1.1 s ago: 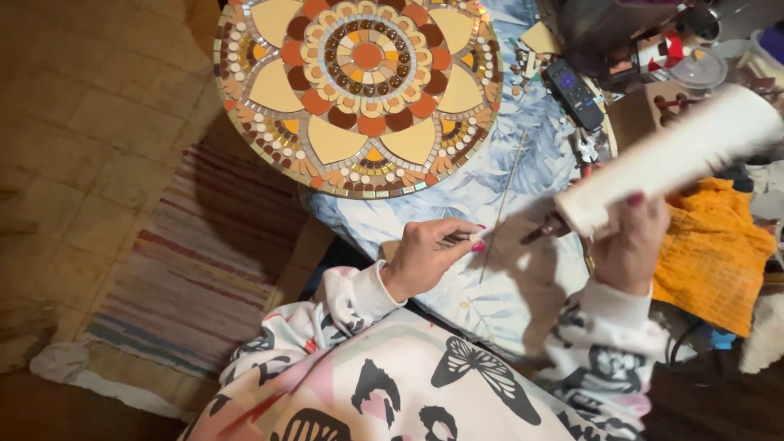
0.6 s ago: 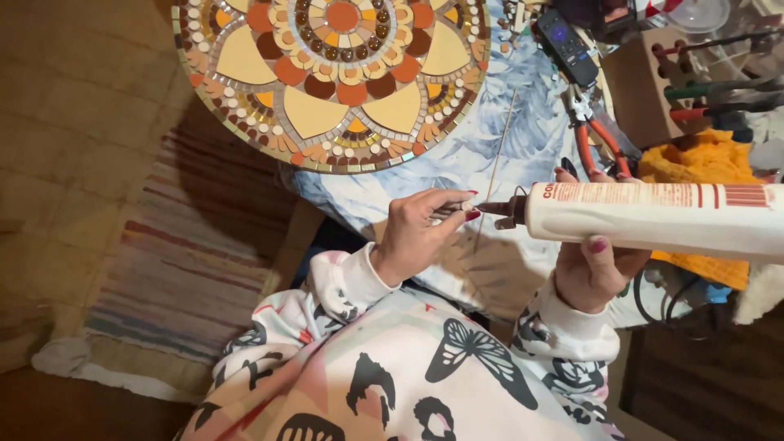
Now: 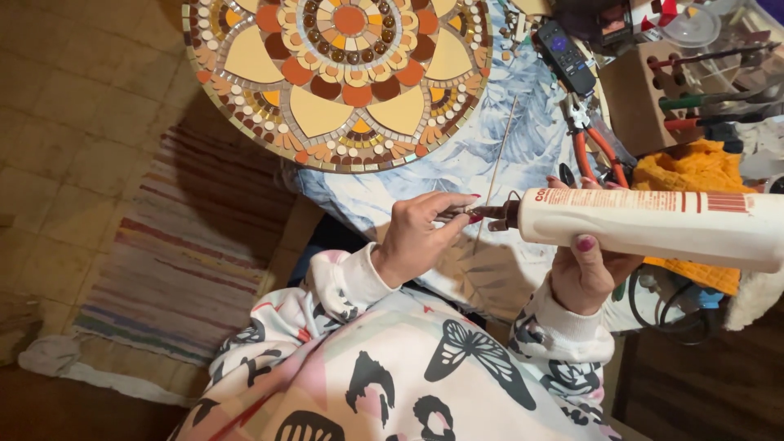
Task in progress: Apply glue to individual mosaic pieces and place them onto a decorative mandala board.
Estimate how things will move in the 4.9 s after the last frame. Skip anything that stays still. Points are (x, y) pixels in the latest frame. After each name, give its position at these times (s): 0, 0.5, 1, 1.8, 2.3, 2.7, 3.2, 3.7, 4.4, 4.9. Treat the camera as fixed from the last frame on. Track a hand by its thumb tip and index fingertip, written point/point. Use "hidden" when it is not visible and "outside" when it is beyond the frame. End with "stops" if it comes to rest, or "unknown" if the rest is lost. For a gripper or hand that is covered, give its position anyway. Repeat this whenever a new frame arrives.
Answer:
white glue bottle: (649, 225) (647, 227) (646, 230) (646, 233) (632, 186) (569, 142) (550, 139) stops
small white mosaic piece: (470, 209) (469, 208) (469, 210) (469, 210) (476, 209) (480, 190) (429, 172) (419, 172) (392, 179) (391, 177)
left hand: (467, 217)/(472, 195) (465, 216)/(470, 197) (464, 217)/(470, 198) (465, 217)/(469, 200) (473, 218)/(475, 200) (464, 202)/(482, 193) (415, 179)/(435, 170) (410, 179)/(433, 173) (419, 248)/(417, 230) (420, 242)/(416, 227)
right hand: (587, 233)/(637, 194) (584, 232)/(644, 198) (582, 233)/(657, 205) (580, 233)/(660, 213) (635, 196)/(613, 172) (549, 161)/(577, 145) (440, 194)/(448, 167) (423, 180)/(424, 159) (399, 189)/(401, 172) (397, 186)/(400, 170)

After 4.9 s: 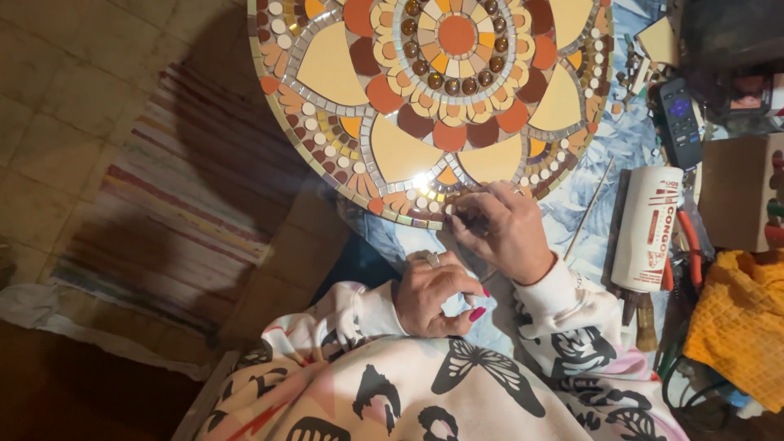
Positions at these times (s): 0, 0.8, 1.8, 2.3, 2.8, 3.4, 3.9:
small white mosaic piece: hidden hidden hidden hidden (528, 293) (545, 334) (536, 299)
left hand: (477, 307)/(477, 290) (477, 308)/(479, 289) (478, 304)/(481, 286) (482, 300)/(486, 282) (504, 288)/(523, 278) (529, 325)/(542, 313) (530, 309)/(537, 294)
right hand: (454, 221)/(462, 205) (491, 222)/(485, 204) (461, 217)/(444, 200) (480, 224)/(464, 194) (538, 315)/(544, 301) (547, 353)/(567, 355) (623, 221)/(666, 222)

